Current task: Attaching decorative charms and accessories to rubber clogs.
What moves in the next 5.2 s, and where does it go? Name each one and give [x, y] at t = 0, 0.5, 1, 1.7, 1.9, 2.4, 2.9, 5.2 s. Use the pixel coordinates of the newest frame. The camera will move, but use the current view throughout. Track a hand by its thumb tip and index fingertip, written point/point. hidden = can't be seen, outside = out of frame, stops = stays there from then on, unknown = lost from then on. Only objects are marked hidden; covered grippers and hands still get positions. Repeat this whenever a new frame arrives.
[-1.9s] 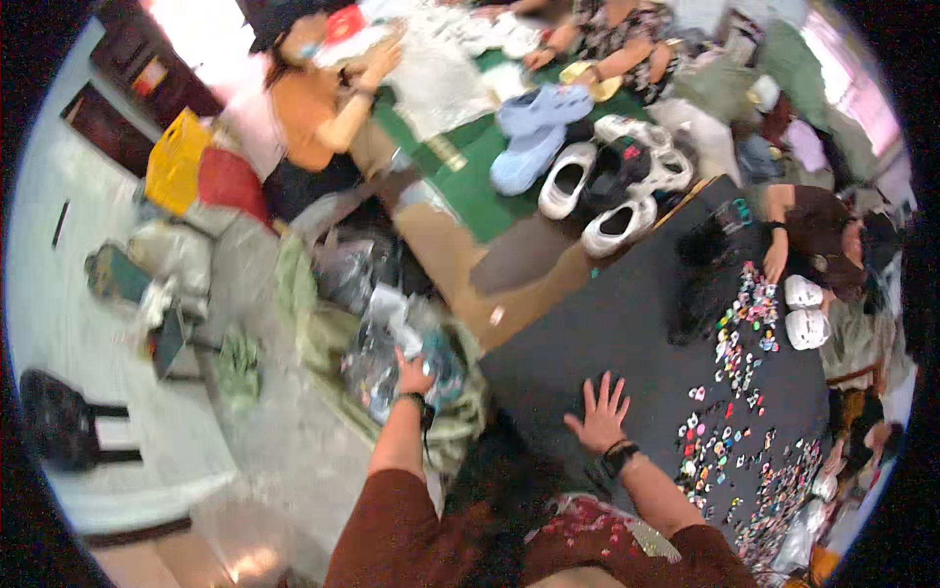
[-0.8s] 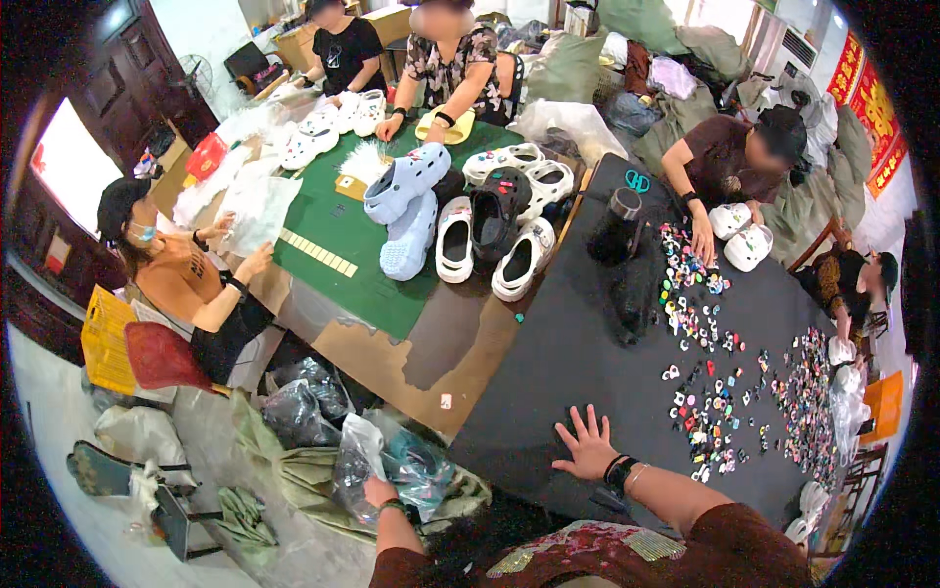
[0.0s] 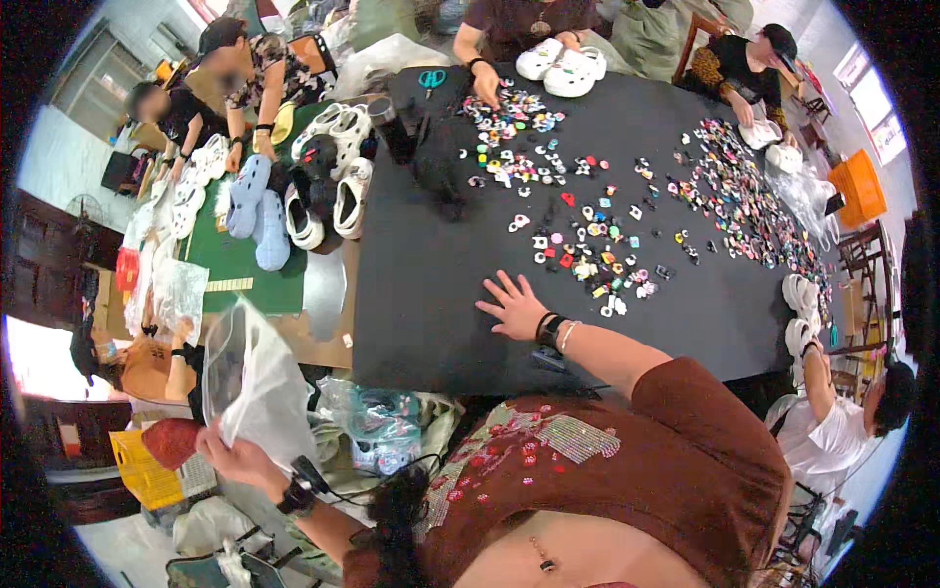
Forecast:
translucent plastic bag: [256, 388] [456, 302] [458, 317] [441, 314] [428, 320] [423, 317] [463, 317] [370, 300]
black clog with yellow star charm: hidden [413, 305] [417, 325] [407, 327] [405, 333] [412, 321] [456, 350] [567, 358]
black clog with pink lollipop charm: hidden [435, 267] [422, 284] [420, 279] [414, 284] [415, 270] [441, 291] [539, 297]
left hand: [227, 435]/[216, 419] [442, 357]/[443, 352] [495, 371]/[474, 357] [473, 343]/[465, 348] [480, 353]/[472, 364] [465, 354]/[454, 359] [370, 351]/[358, 353] [333, 321]/[329, 321]
right hand: [495, 330]/[480, 303] [562, 310]/[560, 299] [505, 328]/[495, 323] [506, 336]/[475, 323] [473, 326]/[457, 311] [449, 310]/[453, 291] [501, 305]/[489, 296] [596, 301]/[591, 299]

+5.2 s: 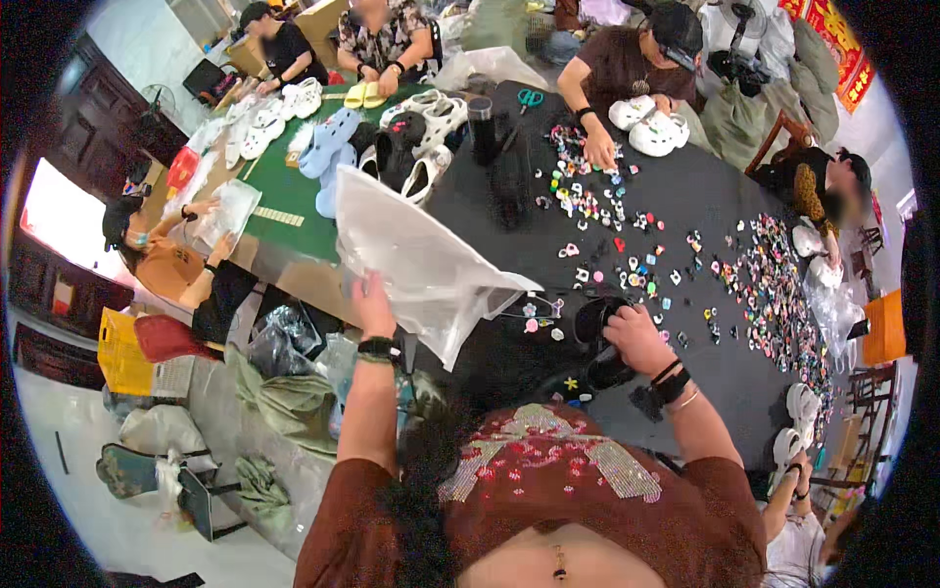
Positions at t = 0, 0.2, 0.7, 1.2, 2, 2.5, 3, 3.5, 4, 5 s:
translucent plastic bag: [417, 265] [454, 279] [367, 249] [455, 303] [510, 246] stops
black clog with yellow star charm: [573, 382] [571, 382] [573, 385] [526, 320] [485, 328] [481, 320] [477, 318] [495, 297] stops
black clog with pink lollipop charm: [566, 319] [554, 328] [561, 332] [585, 271] [537, 324] [527, 344] [524, 345] [513, 348] stops
left hand: [369, 278]/[364, 278] [404, 272]/[411, 268] [322, 270]/[330, 262] [460, 345]/[451, 330] [447, 306]/[448, 294] [463, 326]/[453, 320] [503, 364]/[482, 342] [475, 339]/[482, 323] [475, 342]/[479, 314] [450, 341]/[451, 335]
right hand: [616, 339]/[612, 335] [611, 340]/[608, 338] [618, 341]/[613, 339] [594, 338]/[603, 322] [507, 361]/[501, 354] [565, 347]/[561, 345] [548, 361]/[550, 351] [534, 380]/[532, 376] [545, 362]/[553, 357] [546, 353]/[558, 346]

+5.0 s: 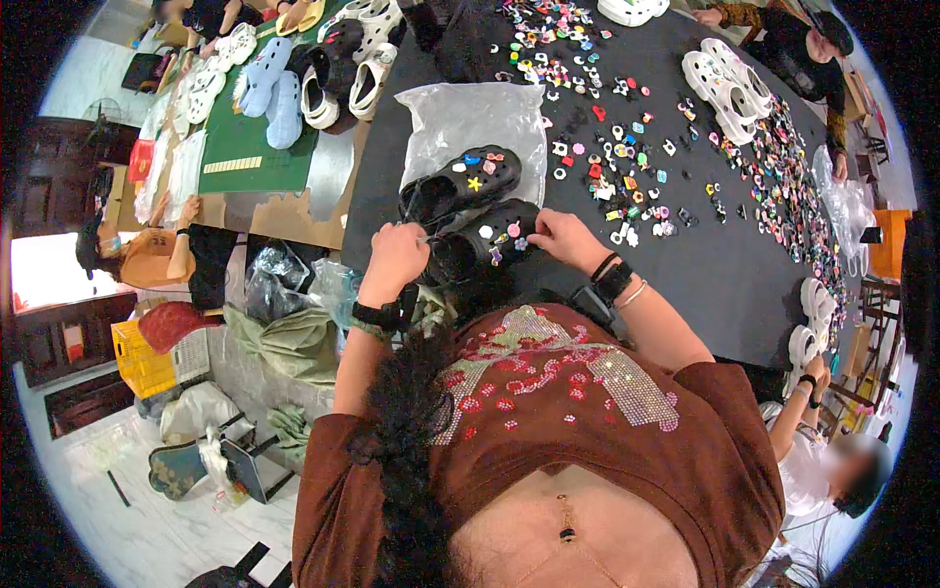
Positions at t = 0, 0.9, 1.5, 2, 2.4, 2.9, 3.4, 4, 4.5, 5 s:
left hand: [421, 241]/[422, 234] [480, 190]/[483, 193] [481, 184]/[488, 187] [484, 179]/[489, 180] [481, 180]/[485, 182] [483, 184]/[492, 181] stops
right hand: [530, 239]/[544, 231] [502, 171]/[505, 157] [502, 165]/[504, 152] [504, 157]/[508, 153] [501, 153]/[504, 150] [510, 178]/[510, 159] [511, 178]/[517, 163] [504, 169]/[509, 160] [504, 163]/[504, 158] [509, 170]/[511, 160]

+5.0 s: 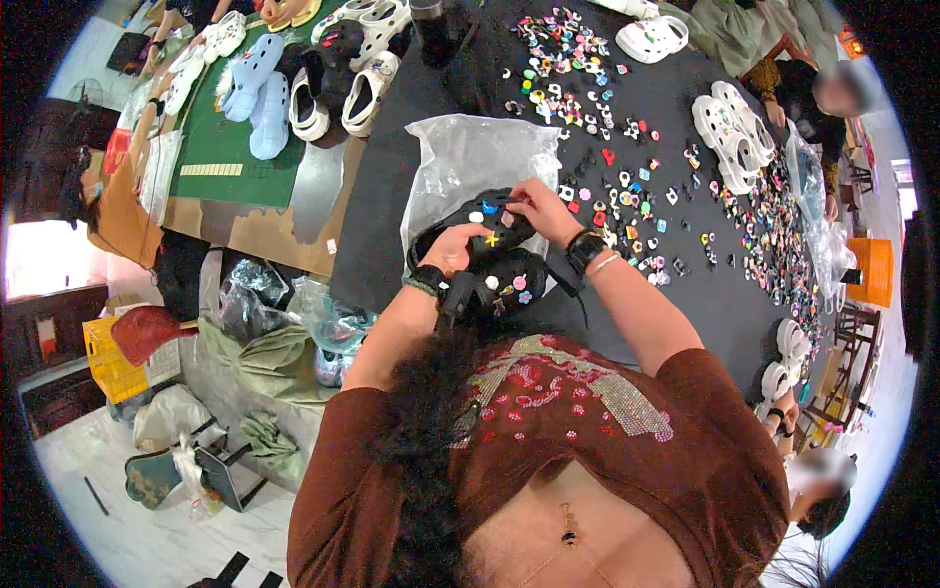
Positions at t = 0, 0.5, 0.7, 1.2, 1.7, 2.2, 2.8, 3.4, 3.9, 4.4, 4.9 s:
left hand: [489, 228]/[496, 224] [490, 234]/[499, 233] [492, 234]/[499, 232] [489, 238]/[494, 239] [501, 242]/[506, 241] [500, 240]/[505, 243] [507, 251]/[524, 231] [495, 240]/[505, 237] stops
right hand: [513, 210]/[515, 198] [497, 208]/[531, 208] [490, 208]/[525, 209] [514, 210]/[528, 214] [522, 215]/[535, 218] [530, 219]/[538, 226] [541, 222]/[544, 234] [535, 232]/[545, 219] [532, 234]/[518, 214] [529, 231]/[518, 212] [523, 225]/[516, 214]

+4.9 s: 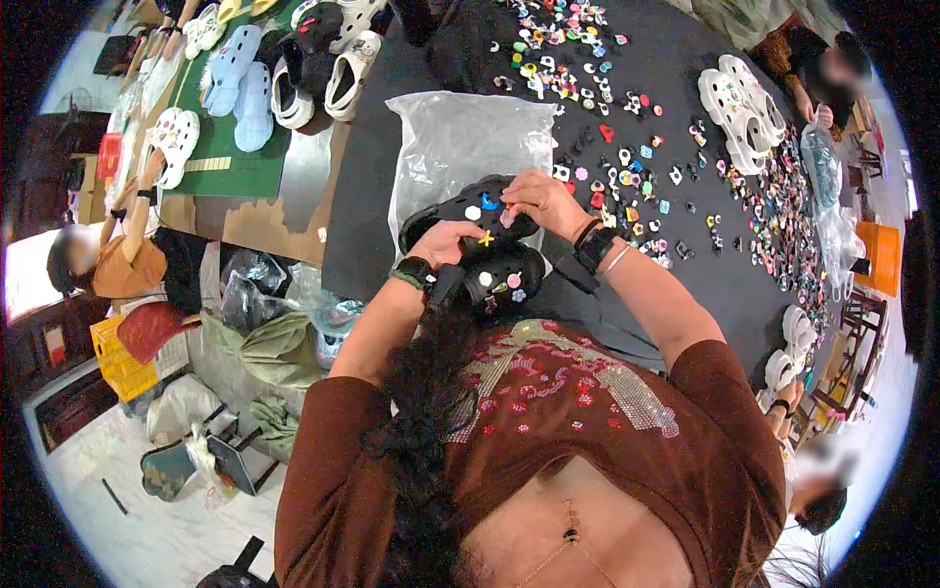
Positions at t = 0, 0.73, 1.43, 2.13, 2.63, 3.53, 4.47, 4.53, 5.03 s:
black clog with pink lollipop charm: [501, 281] [501, 281] [501, 281] [501, 281] [485, 283] [501, 259] stops
left hand: [485, 230]/[496, 227] [488, 229]/[495, 214] [460, 169]/[486, 190] [458, 299]/[449, 293] [495, 284]/[491, 284] [491, 239]/[502, 240] stops
right hand: [517, 210]/[510, 199] [514, 201]/[511, 183] [494, 238]/[479, 204] [547, 230]/[546, 214] [521, 290]/[525, 268] [528, 259]/[532, 241] [523, 269]/[522, 242] stops

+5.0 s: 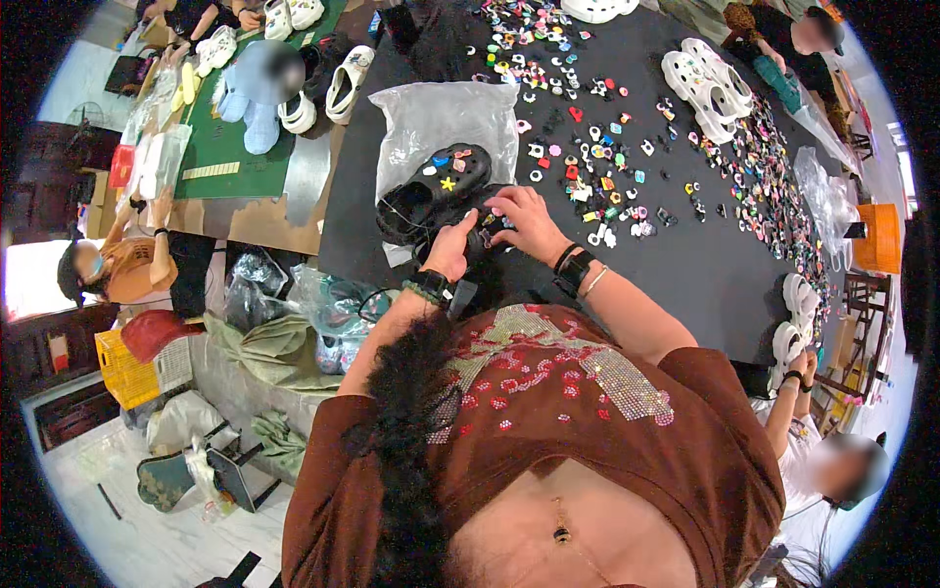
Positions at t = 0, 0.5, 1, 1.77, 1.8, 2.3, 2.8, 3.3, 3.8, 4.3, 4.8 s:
left hand: [473, 213]/[485, 213] [474, 210]/[486, 212] [479, 217]/[486, 220] [474, 214]/[483, 221] [474, 214]/[483, 221] [473, 213]/[482, 220] [481, 218]/[484, 214] [481, 216]/[488, 220] [481, 222]/[486, 219] [474, 211]/[480, 222] [469, 235]/[456, 239]
right hand: [498, 237]/[494, 208] [488, 227]/[491, 214] [490, 221]/[491, 218] [591, 184]/[594, 183] [591, 182]/[595, 181] [573, 194]/[586, 186] [532, 207]/[538, 199] [504, 231]/[501, 222] [491, 231]/[485, 226] [490, 224]/[480, 221] [524, 205]/[524, 197]

